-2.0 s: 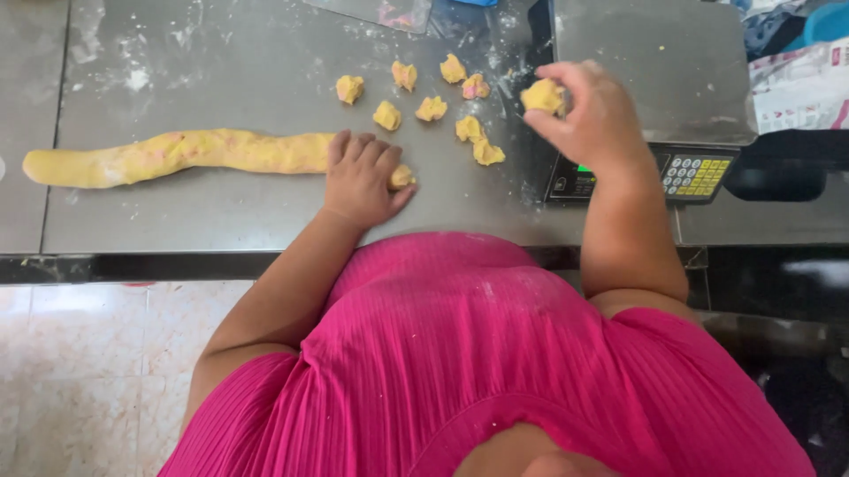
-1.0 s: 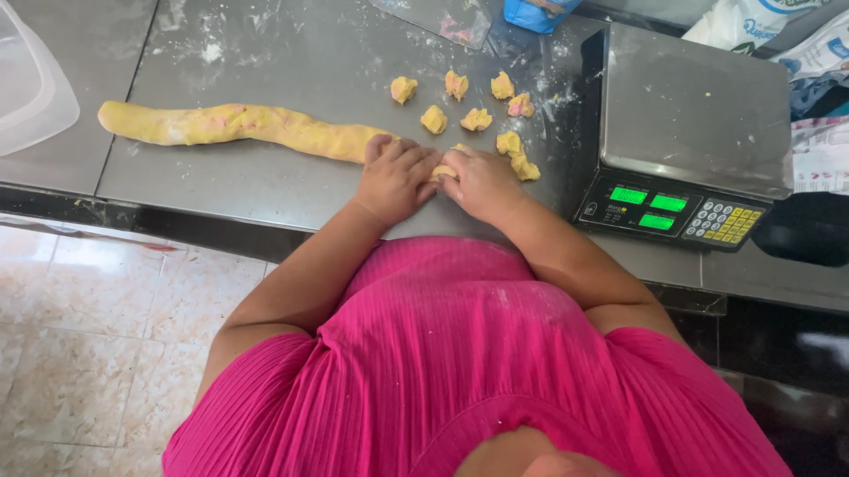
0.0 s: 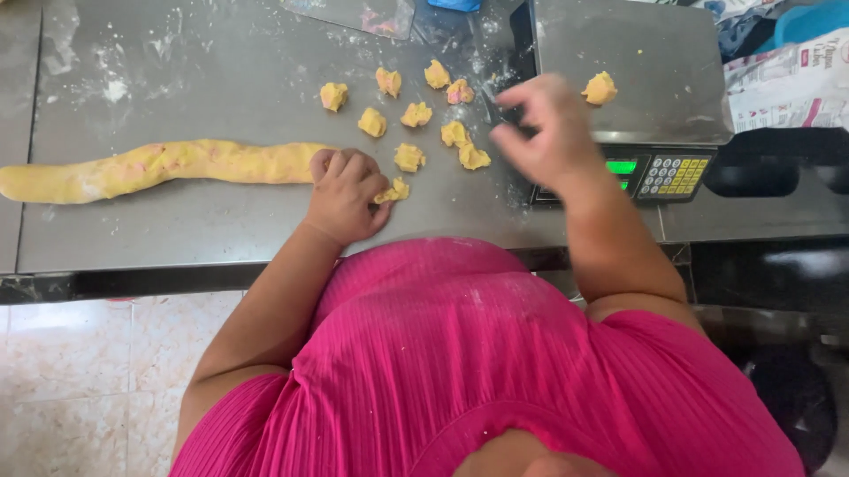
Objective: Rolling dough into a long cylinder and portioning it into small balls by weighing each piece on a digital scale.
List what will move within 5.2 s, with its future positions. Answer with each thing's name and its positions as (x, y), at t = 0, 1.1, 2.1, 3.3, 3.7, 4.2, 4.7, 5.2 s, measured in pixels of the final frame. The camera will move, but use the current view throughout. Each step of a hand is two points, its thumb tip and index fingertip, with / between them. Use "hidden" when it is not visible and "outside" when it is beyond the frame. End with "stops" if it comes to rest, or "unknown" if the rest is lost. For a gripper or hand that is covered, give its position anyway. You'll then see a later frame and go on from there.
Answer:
yellow dough piece: (600, 89) (595, 88) (596, 92) (447, 179) stops
left hand: (393, 199)/(381, 189) (385, 203)/(383, 196) (385, 203)/(382, 198) (402, 210)/(375, 164) (377, 222)/(366, 185) (379, 221)/(351, 193) (359, 230)/(341, 193) (359, 215)/(346, 195)
right hand: (502, 131)/(507, 104) (622, 70)/(609, 74) (655, 87)/(659, 79) (449, 195)/(446, 162) (434, 219)/(428, 193) (471, 157)/(486, 134) (348, 223)/(373, 186) (350, 210)/(369, 186)

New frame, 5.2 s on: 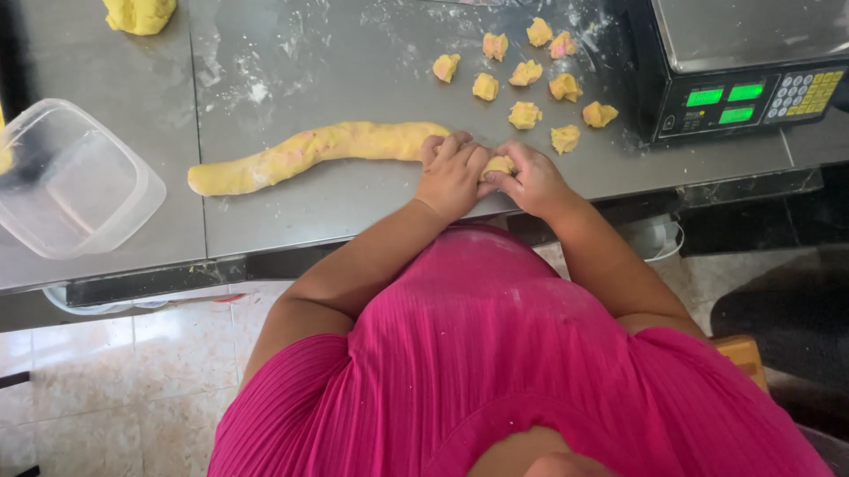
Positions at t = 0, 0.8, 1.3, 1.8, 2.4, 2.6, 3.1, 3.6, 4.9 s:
long yellow dough log: (338, 140) (349, 139) (358, 145) (355, 143) (348, 144) (341, 146) (342, 152) (338, 150) (349, 146)
yellow dough piece: (499, 166) (586, 158) outside outside outside outside (499, 123) stops
yellow dough piece: hidden hidden hidden hidden hidden hidden hidden (505, 160) (727, 21)
left hand: (502, 176)/(485, 159) (516, 180)/(497, 162) (512, 177)/(493, 167) (509, 177)/(490, 169) (510, 177)/(489, 167) (508, 177)/(490, 168) (499, 188)/(495, 161) (498, 168)/(484, 158) (506, 172)/(493, 140)
right hand: (484, 175)/(497, 151) (621, 117)/(603, 141) outside outside outside (694, 5)/outside (515, 146)/(504, 109) (480, 180)/(488, 150) (711, 14)/outside

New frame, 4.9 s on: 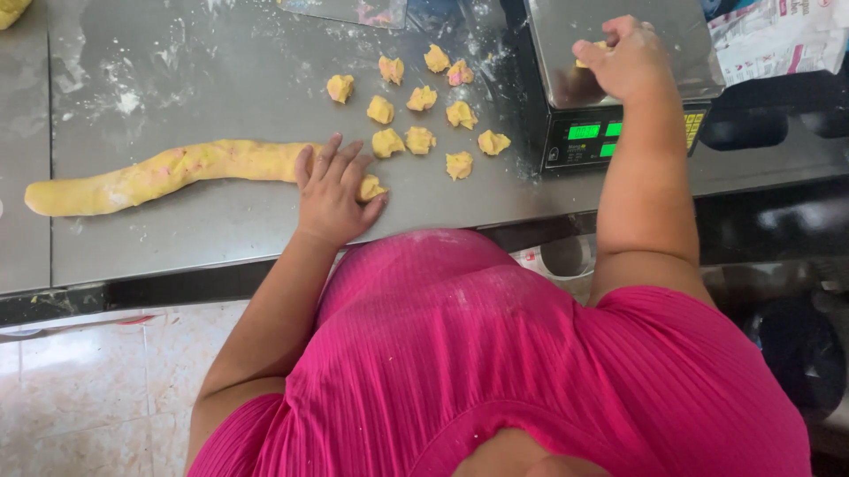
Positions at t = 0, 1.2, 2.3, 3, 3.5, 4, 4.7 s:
long yellow dough log: (199, 160) (188, 165) (200, 163) (194, 165) (187, 165) (179, 165) (187, 165)
yellow dough piece: (590, 54) (311, 51) stops
yellow dough piece: hidden (361, 181) (576, 38) (562, 25) (350, 33) (355, 42) (355, 42)
yellow dough piece: hidden hidden hidden hidden hidden (356, 177) (532, 44)
left hand: (386, 192)/(370, 159) (367, 188)/(348, 178) (375, 196)/(358, 181) (376, 197)/(357, 173) (372, 209)/(359, 159) (373, 194)/(339, 164) (359, 190)/(346, 179)
right hand: (583, 46)/(604, 29) (351, 202)/(355, 158) outside (547, 40)/(548, 23) (323, 51)/(320, 2) (348, 201)/(351, 161) (519, 60)/(537, 31)

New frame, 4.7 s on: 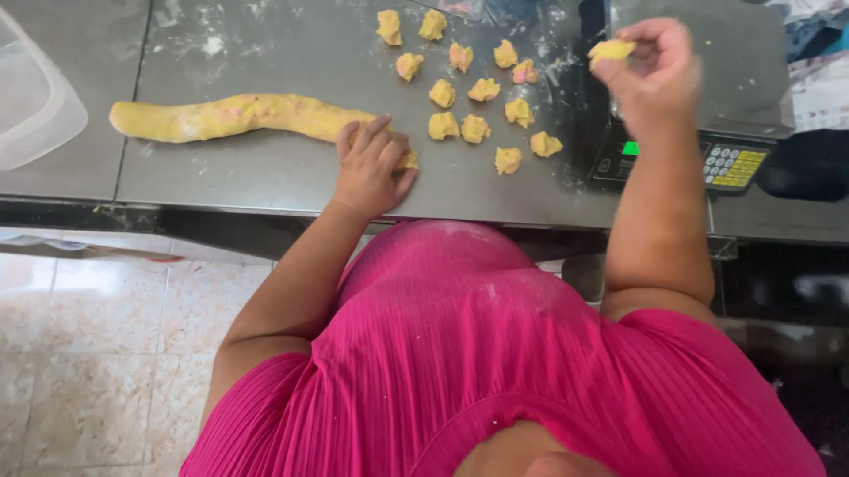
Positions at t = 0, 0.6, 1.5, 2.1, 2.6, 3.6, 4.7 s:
yellow dough piece: (612, 52) (669, 79) (422, 16) (363, 61) stops
yellow dough piece: hidden hidden hidden (396, 162) (446, 151) (657, 58) (657, 58)
right hand: (595, 65)/(620, 40) (714, 27)/(730, 15) outside (404, 175)/(407, 141) (446, 157)/(453, 141) (694, 34)/(724, 28) (747, 51)/(753, 23)

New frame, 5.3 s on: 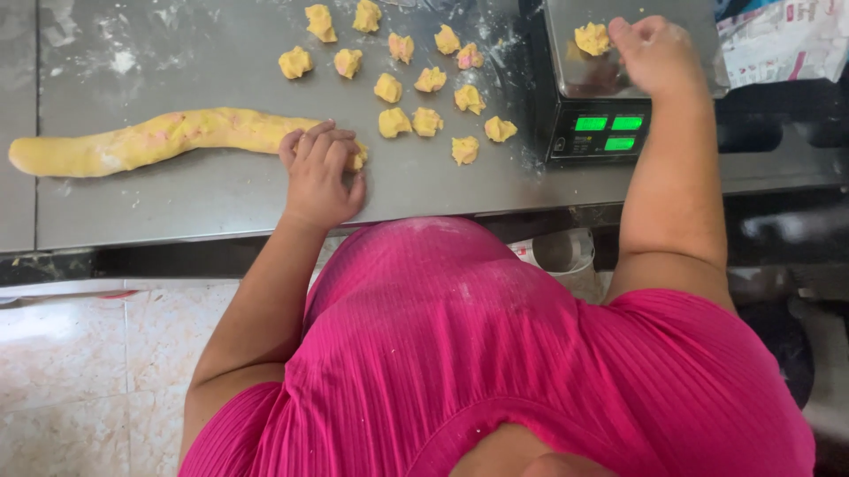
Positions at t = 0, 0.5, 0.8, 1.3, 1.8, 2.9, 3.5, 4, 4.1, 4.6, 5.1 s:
yellow dough piece: (592, 38) outside (256, 1) (251, 27) stops
yellow dough piece: hidden hidden hidden hidden (369, 149) (467, 150) (666, 13) (616, 42) (616, 42) (619, 44) outside
left hand: (356, 174)/(353, 154) (352, 173)/(350, 153) (340, 171)/(345, 152) (343, 162)/(343, 129) (342, 155)/(329, 137) (346, 159)/(328, 137) (343, 162)/(334, 135) (377, 152)/(360, 113) (420, 119)/(405, 82) (618, 49)/(643, 24) outside
right hand: (618, 17)/(627, 38) outside (274, 0)/outside (376, 139)/(372, 115) (334, 156)/(345, 131) (464, 141)/(458, 130) outside (725, 118)/(712, 122) (695, 134)/(686, 138) (665, 144)/(662, 145) (660, 146)/(659, 146)

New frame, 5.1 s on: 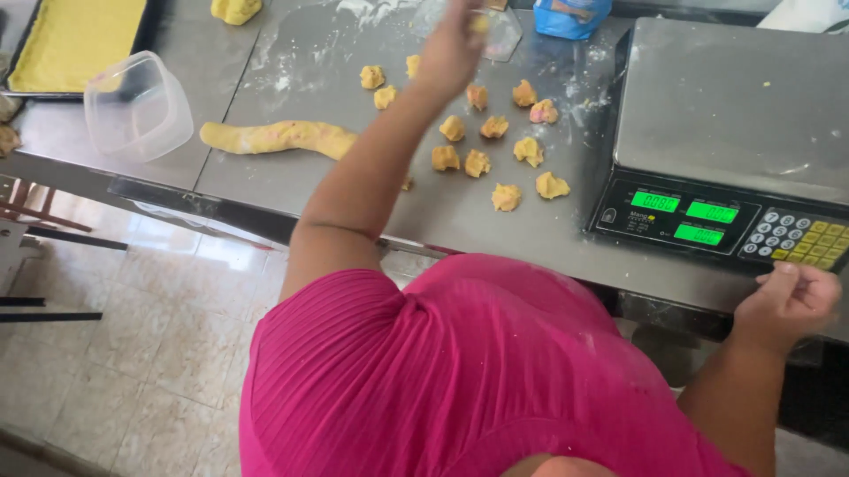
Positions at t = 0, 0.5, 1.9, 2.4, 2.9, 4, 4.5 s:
yellow dough piece: (479, 24) (337, 82) stops
yellow dough piece: hidden hidden (397, 148) (554, 100) (679, 109) (458, 106) (297, 45)
left hand: (478, 42)/(483, 9) (380, 116)/(387, 90) (405, 160)/(399, 142) (546, 115)/(553, 88) (677, 104)/(711, 58) (454, 113)/(470, 98) (310, 51)/(303, 40)
right hand: (790, 270)/(789, 269) (784, 270)/(765, 274) (769, 264)/(761, 268) (767, 263)/(762, 269) (767, 262)/(761, 272) (764, 270)/(757, 274) (761, 262)/(752, 268)

